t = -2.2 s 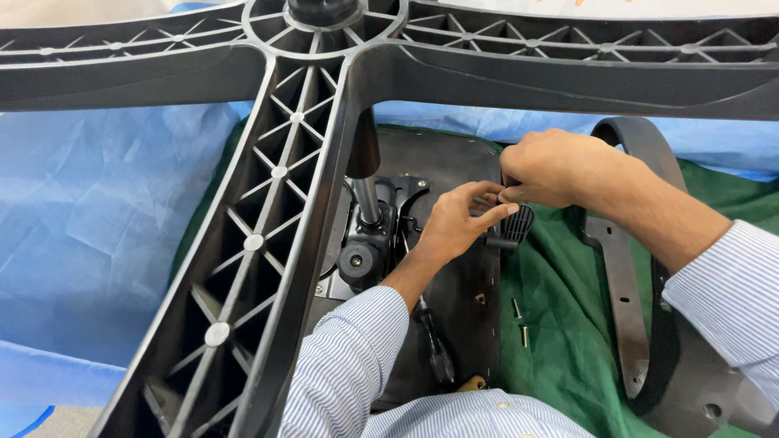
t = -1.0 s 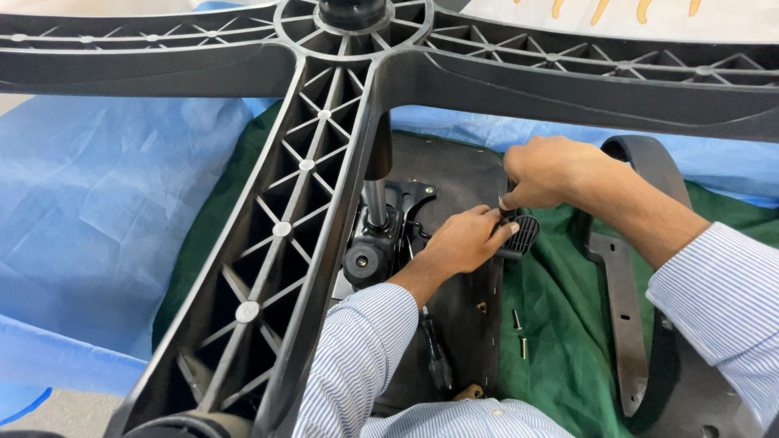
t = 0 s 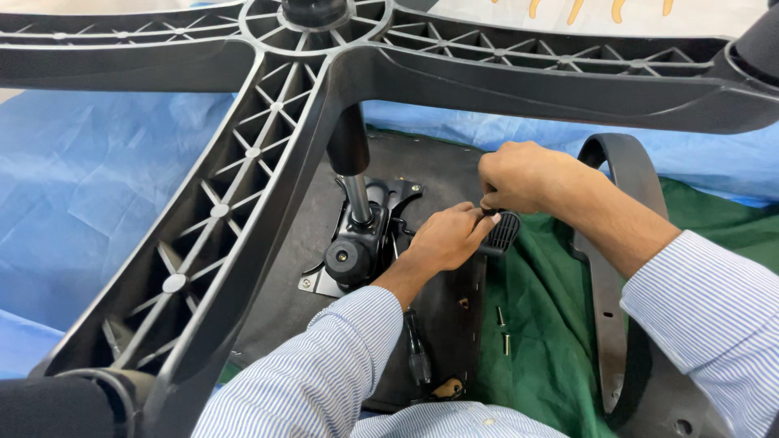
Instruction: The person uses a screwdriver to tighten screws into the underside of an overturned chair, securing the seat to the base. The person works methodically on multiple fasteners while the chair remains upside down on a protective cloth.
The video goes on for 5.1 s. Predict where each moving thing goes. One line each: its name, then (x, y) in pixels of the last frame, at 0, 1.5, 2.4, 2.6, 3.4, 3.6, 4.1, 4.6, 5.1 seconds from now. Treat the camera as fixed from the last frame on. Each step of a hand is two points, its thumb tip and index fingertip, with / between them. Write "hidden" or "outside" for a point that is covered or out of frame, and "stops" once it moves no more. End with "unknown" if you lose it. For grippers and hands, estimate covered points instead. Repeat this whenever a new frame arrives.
black-handled screwdriver: (489, 198) (500, 194) (492, 190) (492, 191) (499, 191) (503, 191) (510, 197) (497, 194) (494, 198)
left hand: (494, 217)/(483, 223) (499, 215)/(478, 227) (496, 213)/(477, 220) (496, 214)/(475, 222) (486, 242)/(451, 253) (492, 247)/(440, 256) (509, 265)/(484, 252) (491, 263)/(480, 242) (474, 214)/(470, 222)
right hand: (490, 209)/(497, 199) (508, 208)/(496, 189) (508, 202)/(491, 188) (512, 199)/(486, 186) (512, 198)/(493, 190) (520, 206)/(495, 193) (500, 180)/(528, 188) (487, 183)/(504, 178) (485, 184)/(500, 181)

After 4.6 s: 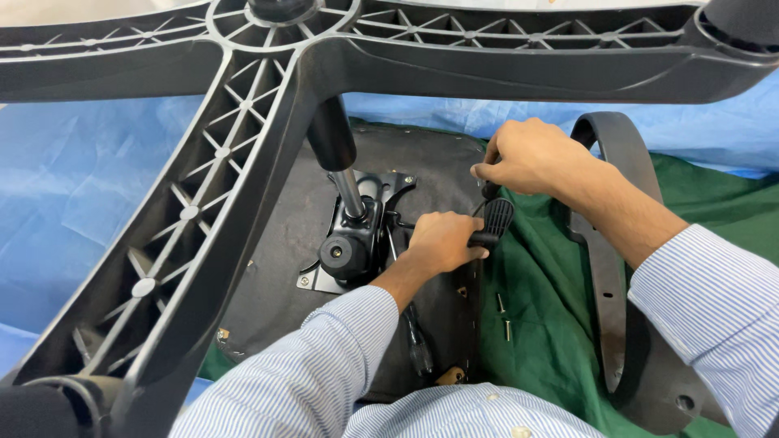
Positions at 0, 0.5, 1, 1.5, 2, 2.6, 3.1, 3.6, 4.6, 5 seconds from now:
black-handled screwdriver: (491, 186) (488, 190) (491, 193) (485, 192) (486, 190) (492, 181) (492, 190) (492, 181) (501, 168) (498, 184)
left hand: (488, 256)/(478, 236) (470, 208)/(467, 216) (471, 221)/(474, 214) (472, 224)/(472, 215) (468, 227)/(468, 214) (466, 228)/(467, 219) (471, 225)/(469, 225) (467, 227)/(468, 227) (464, 159)/(473, 139) (525, 141)/(542, 134)
right hand: (480, 176)/(498, 170) (477, 177)/(494, 173) (479, 181)/(495, 177) (477, 174)/(479, 168) (490, 187)/(480, 174) (497, 193)/(483, 165) (479, 181)/(500, 164) (492, 186)/(481, 163) (487, 168)/(505, 129) (502, 164)/(511, 163)

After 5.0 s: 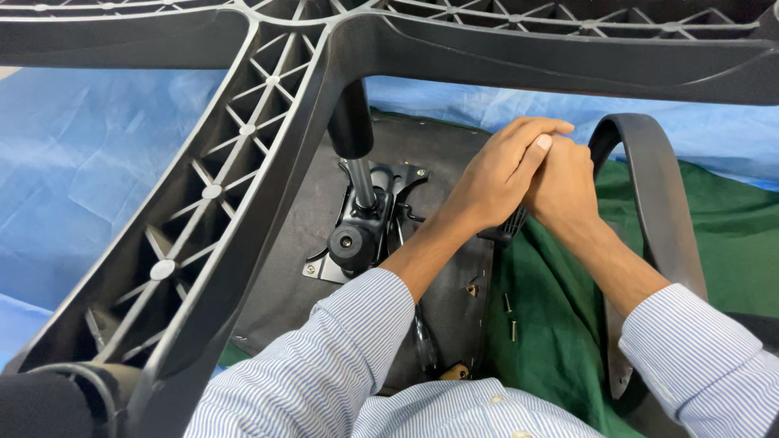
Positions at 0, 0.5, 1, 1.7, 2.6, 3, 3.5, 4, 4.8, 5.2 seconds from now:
black-handled screwdriver: (512, 179) (506, 198) (506, 174) (511, 155) (508, 149) (507, 152) (506, 166) (520, 158) (507, 162) (515, 156)
left hand: (546, 135)/(564, 128) (537, 136)/(550, 146) (526, 143)/(540, 145) (542, 144)/(537, 149) (538, 138)/(539, 139) (536, 137)/(528, 138) (516, 130)/(534, 145) (542, 150)/(545, 137) (517, 132)/(534, 127) (535, 137)/(549, 143)
right hand: (517, 158)/(526, 157) (483, 210)/(497, 204) (484, 220)/(492, 212) (484, 213)/(492, 188) (481, 204)/(488, 210) (483, 206)/(486, 205) (481, 211)/(489, 216) (485, 199)/(488, 203) (483, 211)/(489, 215) (489, 209)/(492, 204)

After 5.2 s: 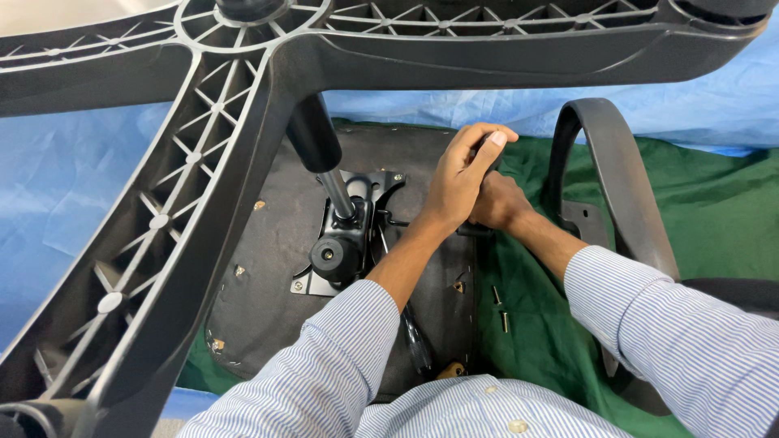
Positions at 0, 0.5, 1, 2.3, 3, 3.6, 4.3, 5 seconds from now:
black-handled screwdriver: (484, 155) (476, 158) (467, 153) (495, 159) (482, 161) (473, 150) (481, 149) (470, 151)
left hand: (497, 136)/(512, 140) (512, 139)/(517, 127) (493, 130)/(473, 125) (524, 150)/(505, 140) (480, 135)/(494, 138) (495, 134)/(484, 131) (506, 132)/(511, 137) (489, 136)/(493, 134)
right hand: (469, 209)/(471, 203) (458, 207)/(470, 201) (457, 203)/(473, 200) (465, 197)/(470, 184) (461, 205)/(468, 199) stops

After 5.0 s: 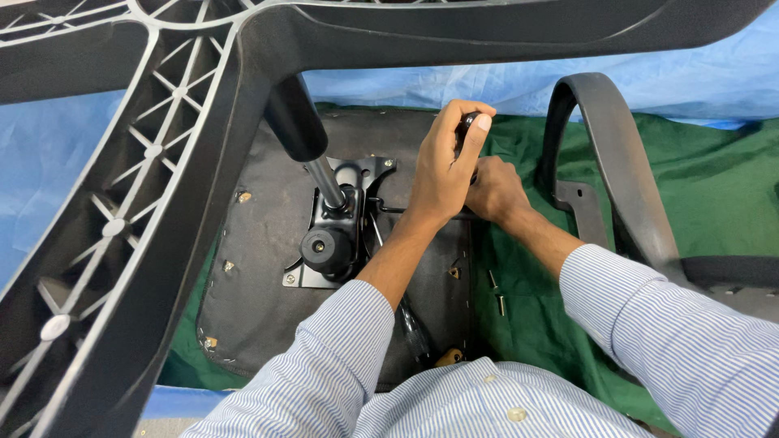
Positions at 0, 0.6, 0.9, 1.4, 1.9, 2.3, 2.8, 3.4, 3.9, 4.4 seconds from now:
black-handled screwdriver: (465, 136) (471, 133) (477, 136) (480, 135) (473, 133) (484, 141) (474, 132) (478, 140) (465, 131) (462, 127)
left hand: (486, 119)/(489, 117) (498, 115)/(491, 117) (472, 108)/(498, 116) (508, 119)/(497, 116) (501, 116)/(504, 119) (487, 108)/(509, 114) (503, 117)/(496, 115) (471, 106)/(500, 122) (490, 113)/(477, 108) (488, 111)/(479, 110)

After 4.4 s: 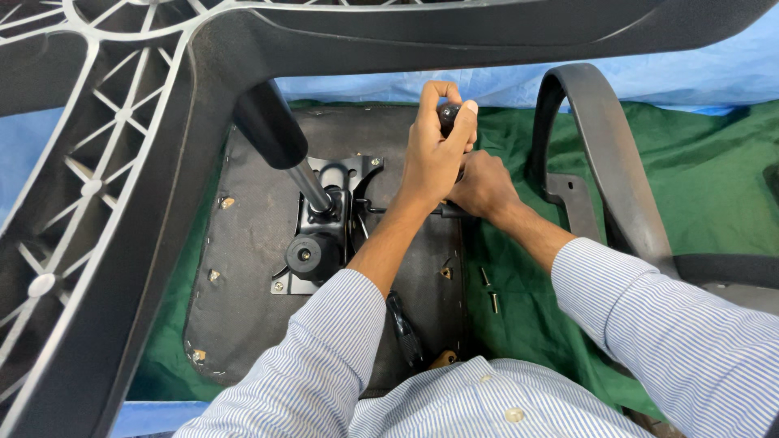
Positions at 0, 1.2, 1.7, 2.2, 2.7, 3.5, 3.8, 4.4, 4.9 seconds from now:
black-handled screwdriver: (448, 124) (476, 134) (477, 136) (484, 136) (479, 138) (486, 137) stops
left hand: (473, 107)/(464, 106) (471, 110)/(491, 111) (501, 128)/(485, 115) (499, 131)/(506, 134) (500, 126)/(503, 124) (511, 125)/(514, 136) (511, 127)/(515, 139) (509, 131)/(512, 143) (508, 131)/(511, 145)
right hand: (442, 190)/(449, 182) (450, 183)/(458, 182) (446, 180)/(451, 161) (449, 181)/(451, 161) (454, 186)/(458, 166) stops

